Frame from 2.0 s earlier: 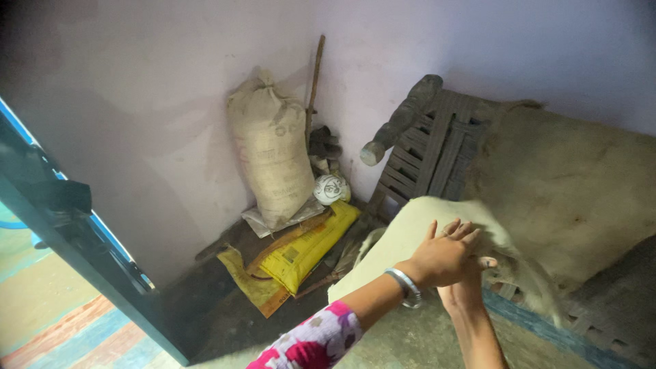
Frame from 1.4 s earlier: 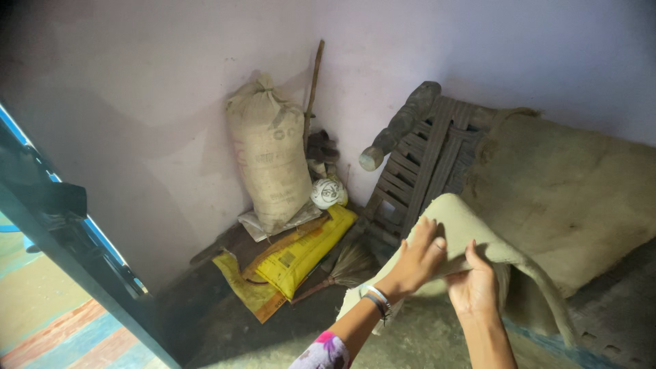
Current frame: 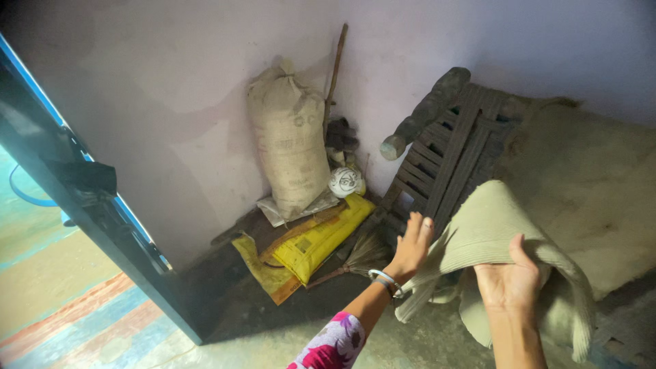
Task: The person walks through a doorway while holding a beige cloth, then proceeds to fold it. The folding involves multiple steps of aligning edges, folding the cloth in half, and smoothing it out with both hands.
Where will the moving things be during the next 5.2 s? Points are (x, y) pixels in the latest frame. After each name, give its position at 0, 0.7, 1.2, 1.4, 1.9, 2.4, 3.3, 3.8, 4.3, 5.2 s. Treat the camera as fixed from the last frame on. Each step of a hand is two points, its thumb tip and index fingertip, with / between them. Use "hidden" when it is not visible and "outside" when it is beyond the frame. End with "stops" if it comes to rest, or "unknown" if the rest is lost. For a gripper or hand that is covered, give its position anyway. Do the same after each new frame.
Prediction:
beige canvas cloth: (502, 234) (522, 243) (520, 246) (522, 244) (526, 242) (517, 242) (495, 252) (460, 274) (442, 269) (472, 257)
left hand: (426, 225)/(415, 211) (456, 247)/(451, 241) (439, 243)/(440, 236) (423, 234)/(418, 229) (443, 248)/(442, 240) (437, 260)/(439, 256) (476, 289)/(457, 239) (440, 276)/(453, 242) (387, 293)/(395, 256) (427, 244)/(434, 247)
right hand: (519, 233)/(501, 216) (545, 244)/(524, 225) (544, 244)/(523, 227) (548, 245)/(529, 226) (555, 238)/(534, 219) (547, 236)/(527, 217) (531, 245)/(506, 227) (517, 283)/(483, 275) (503, 274)/(490, 267) (497, 291)/(490, 274)

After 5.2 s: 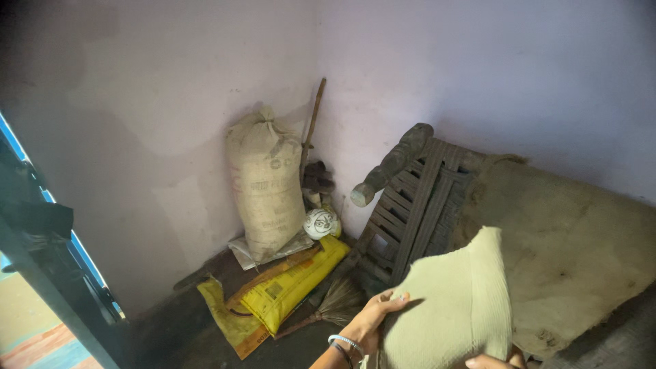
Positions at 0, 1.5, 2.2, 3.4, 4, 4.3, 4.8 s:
beige canvas cloth: (451, 307) (452, 340) (464, 356) (491, 358) (493, 351) (519, 333) (557, 289)
left hand: (408, 294)/(414, 297) (435, 323)/(427, 320) (441, 317)/(434, 311) (421, 338)/(421, 324) (424, 279)/(419, 275) (450, 251)/(448, 243) (495, 214)/(487, 209)
right hand: (476, 342)/(468, 325) (479, 350)/(486, 337) (489, 365)/(503, 351) (531, 357)/(531, 341) (569, 345)/(575, 347) (594, 328)/(601, 335) (625, 290)/(630, 294)

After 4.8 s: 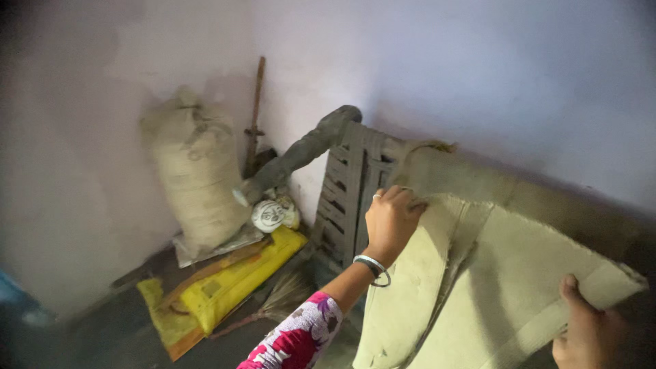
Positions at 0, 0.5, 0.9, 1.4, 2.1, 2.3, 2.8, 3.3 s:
beige canvas cloth: (492, 287) (523, 244) (545, 201) (509, 245) (520, 237) (520, 236) (501, 236) (484, 232)
left hand: (423, 206)/(413, 201) (461, 160)/(456, 154) (499, 110)/(494, 105) (493, 207)/(480, 195) (504, 201)/(486, 178) (494, 214)/(483, 183) (460, 237)/(447, 202) (417, 266)/(393, 224)
right hand: (569, 281)/(577, 284) (597, 225)/(598, 228) (626, 169)/(648, 178) (529, 207)/(536, 229) (537, 204)/(547, 233) (539, 204)/(552, 231) (521, 216)/(547, 201) (436, 262)/(455, 232)

